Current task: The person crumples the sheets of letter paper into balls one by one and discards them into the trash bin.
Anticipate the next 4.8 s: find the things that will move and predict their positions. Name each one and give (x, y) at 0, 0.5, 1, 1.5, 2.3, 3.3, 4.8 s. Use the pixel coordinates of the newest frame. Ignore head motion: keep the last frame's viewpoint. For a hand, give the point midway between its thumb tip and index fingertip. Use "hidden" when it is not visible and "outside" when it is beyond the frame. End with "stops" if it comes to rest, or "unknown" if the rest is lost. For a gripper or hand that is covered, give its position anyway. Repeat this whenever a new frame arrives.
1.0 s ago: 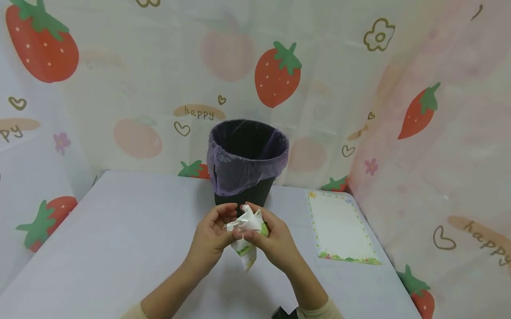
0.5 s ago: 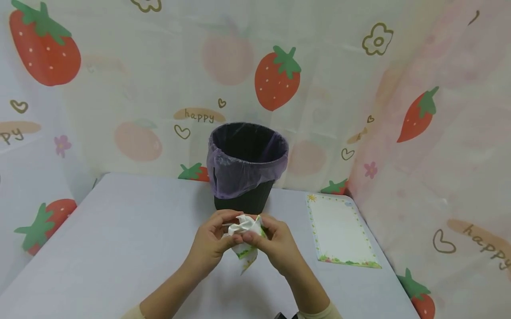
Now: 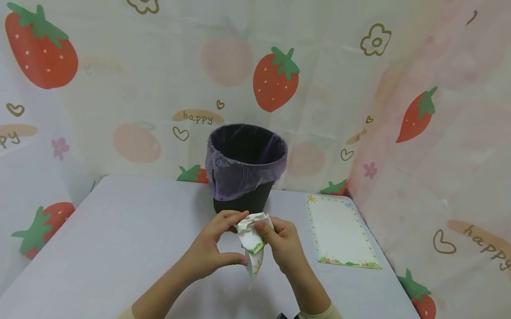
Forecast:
crumpled white letter paper with colorful print: (253, 237) (257, 238) (252, 238) (246, 226) (256, 241) (240, 231) (241, 229)
left hand: (246, 231) (245, 236) (246, 230) (242, 221) (248, 230) (239, 223) (242, 226)
right hand: (249, 221) (256, 213) (250, 214) (248, 217) (251, 223) (241, 223) (242, 220)

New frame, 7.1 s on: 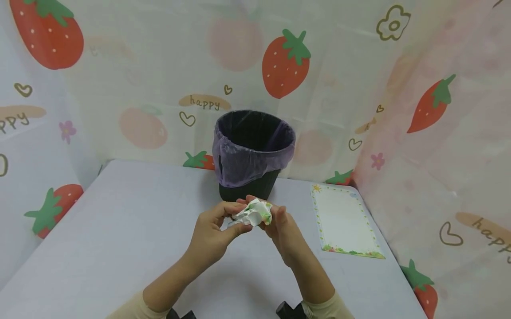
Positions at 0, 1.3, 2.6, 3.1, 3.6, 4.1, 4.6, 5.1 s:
crumpled white letter paper with colorful print: (255, 214) (251, 222) (251, 225) (251, 222) (246, 225) (251, 224) (241, 209) (245, 213)
left hand: (247, 216) (248, 217) (256, 221) (250, 220) (247, 223) (253, 220) (237, 204) (239, 208)
right hand: (254, 202) (246, 218) (246, 223) (243, 218) (242, 217) (246, 214) (243, 207) (245, 212)

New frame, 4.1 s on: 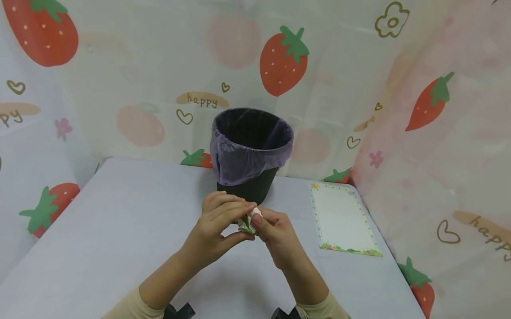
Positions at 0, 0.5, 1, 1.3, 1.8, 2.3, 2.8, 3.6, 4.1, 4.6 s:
crumpled white letter paper with colorful print: (248, 222) (238, 207) (242, 211) (241, 211) (245, 207) (247, 204) (247, 203) (250, 201) stops
left hand: (251, 219) (234, 203) (236, 207) (236, 206) (240, 204) (233, 196) (227, 176) (225, 138) (227, 128) (226, 134)
right hand: (244, 213) (241, 206) (243, 210) (241, 209) (247, 205) (250, 203) (251, 202) (254, 200) stops

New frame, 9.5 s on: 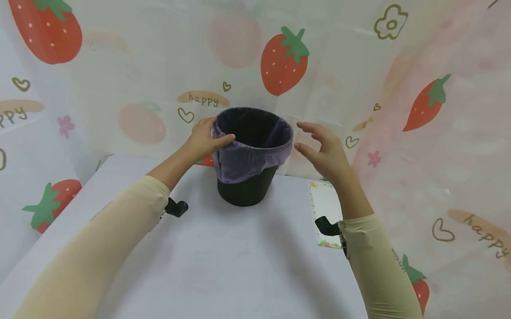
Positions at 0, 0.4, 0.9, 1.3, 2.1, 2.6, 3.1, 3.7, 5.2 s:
flat letter paper sheet with decorated border: (327, 211) (327, 211) (327, 211) (327, 211) (327, 211) (339, 210) (332, 211) (309, 219) (294, 230)
right hand: (291, 137) (300, 159) (308, 184) (314, 198) (332, 218) (326, 229) (318, 233) (299, 241) (312, 208)

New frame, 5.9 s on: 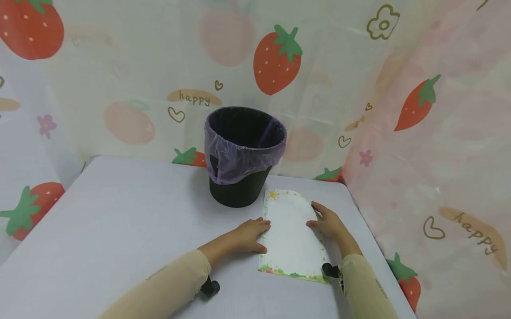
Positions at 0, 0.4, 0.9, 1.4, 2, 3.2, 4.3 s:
flat letter paper sheet with decorated border: (291, 235) (295, 235) (294, 235) (294, 232) (301, 229) (284, 205) (244, 200)
right hand: (303, 208) (313, 201) (313, 218) (313, 224) (323, 222) (310, 212) (265, 193)

